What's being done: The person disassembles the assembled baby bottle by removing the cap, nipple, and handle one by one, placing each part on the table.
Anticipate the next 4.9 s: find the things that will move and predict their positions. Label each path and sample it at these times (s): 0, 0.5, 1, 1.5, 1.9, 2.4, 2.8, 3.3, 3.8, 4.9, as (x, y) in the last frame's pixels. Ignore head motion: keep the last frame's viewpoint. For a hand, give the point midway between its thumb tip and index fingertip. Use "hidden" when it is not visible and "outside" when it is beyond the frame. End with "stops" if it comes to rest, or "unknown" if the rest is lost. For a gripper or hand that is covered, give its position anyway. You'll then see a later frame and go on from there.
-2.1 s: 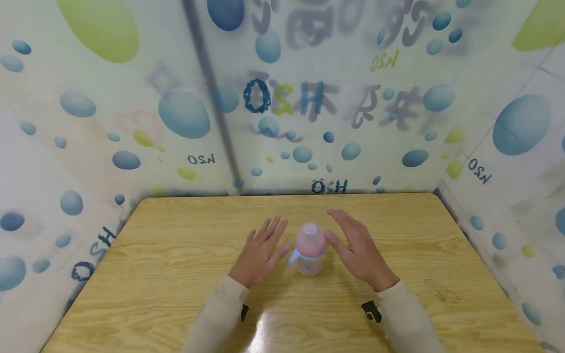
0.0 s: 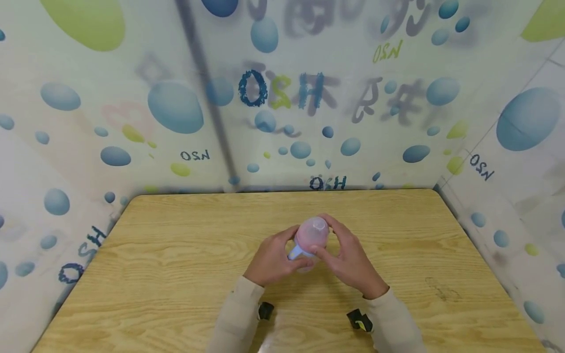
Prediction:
clear dome bottle cap: (316, 229) (325, 227) (331, 223) (344, 220) (344, 224) (343, 234) (343, 243) (343, 246) (343, 248) hidden
right hand: (309, 231) (321, 228) (329, 226) (340, 222) (338, 225) (338, 236) (337, 243) (338, 246) (338, 246) (307, 236)

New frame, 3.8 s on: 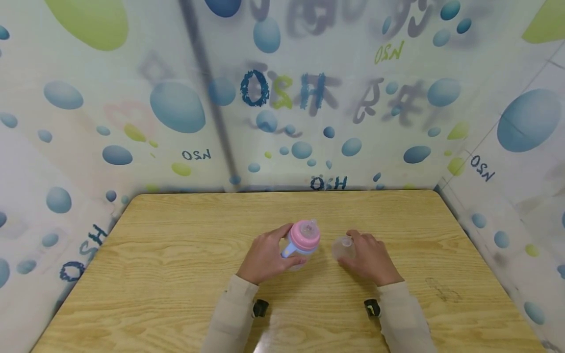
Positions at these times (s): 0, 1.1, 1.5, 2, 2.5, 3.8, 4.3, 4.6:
pink collar with nipple: (305, 233) (311, 236) (313, 235) (313, 236) (314, 242) (314, 241) (316, 242) (318, 244)
clear baby bottle body: (297, 259) (303, 263) (305, 264) stops
left hand: (298, 243) (304, 246) (308, 247) stops
right hand: (339, 246) (308, 236) (308, 236) (309, 237) (307, 242) stops

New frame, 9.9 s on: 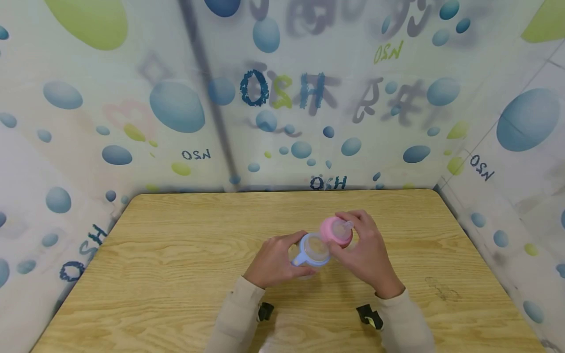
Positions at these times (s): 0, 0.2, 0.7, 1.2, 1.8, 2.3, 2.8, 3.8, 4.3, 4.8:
pink collar with nipple: (336, 231) (345, 229) (358, 228) (365, 230) (369, 232) (368, 237) (367, 240) (365, 244) stops
right hand: (327, 228) (334, 227) (346, 224) (354, 226) (359, 229) (359, 235) (357, 238) (357, 237) (328, 228) (320, 232)

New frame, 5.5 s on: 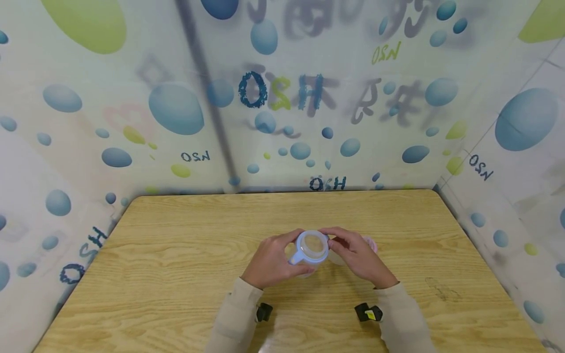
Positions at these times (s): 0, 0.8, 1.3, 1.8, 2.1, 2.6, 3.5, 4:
blue bottle handle ring: (313, 247) (313, 245) (319, 242) (327, 229) (332, 223) (346, 212) (355, 210) (356, 212)
right hand: (318, 237) (320, 236) (326, 232) (337, 225) (343, 222) (356, 215) (366, 216) (369, 218)

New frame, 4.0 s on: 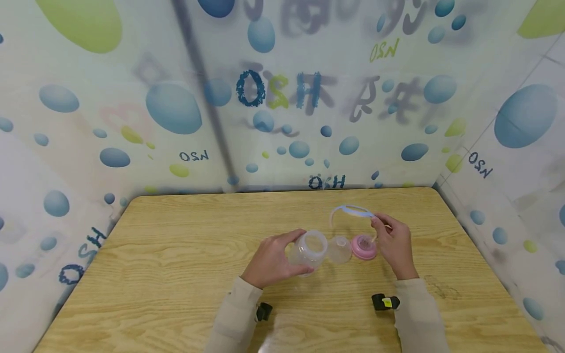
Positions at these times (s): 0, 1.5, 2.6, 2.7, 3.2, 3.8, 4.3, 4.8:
blue bottle handle ring: (355, 211) (361, 220) stops
left hand: (307, 252) (307, 251) (306, 248) (305, 246) (303, 238) (300, 236) stops
right hand: (368, 217) (375, 225) (373, 212) (364, 210) (319, 222) (308, 232) stops

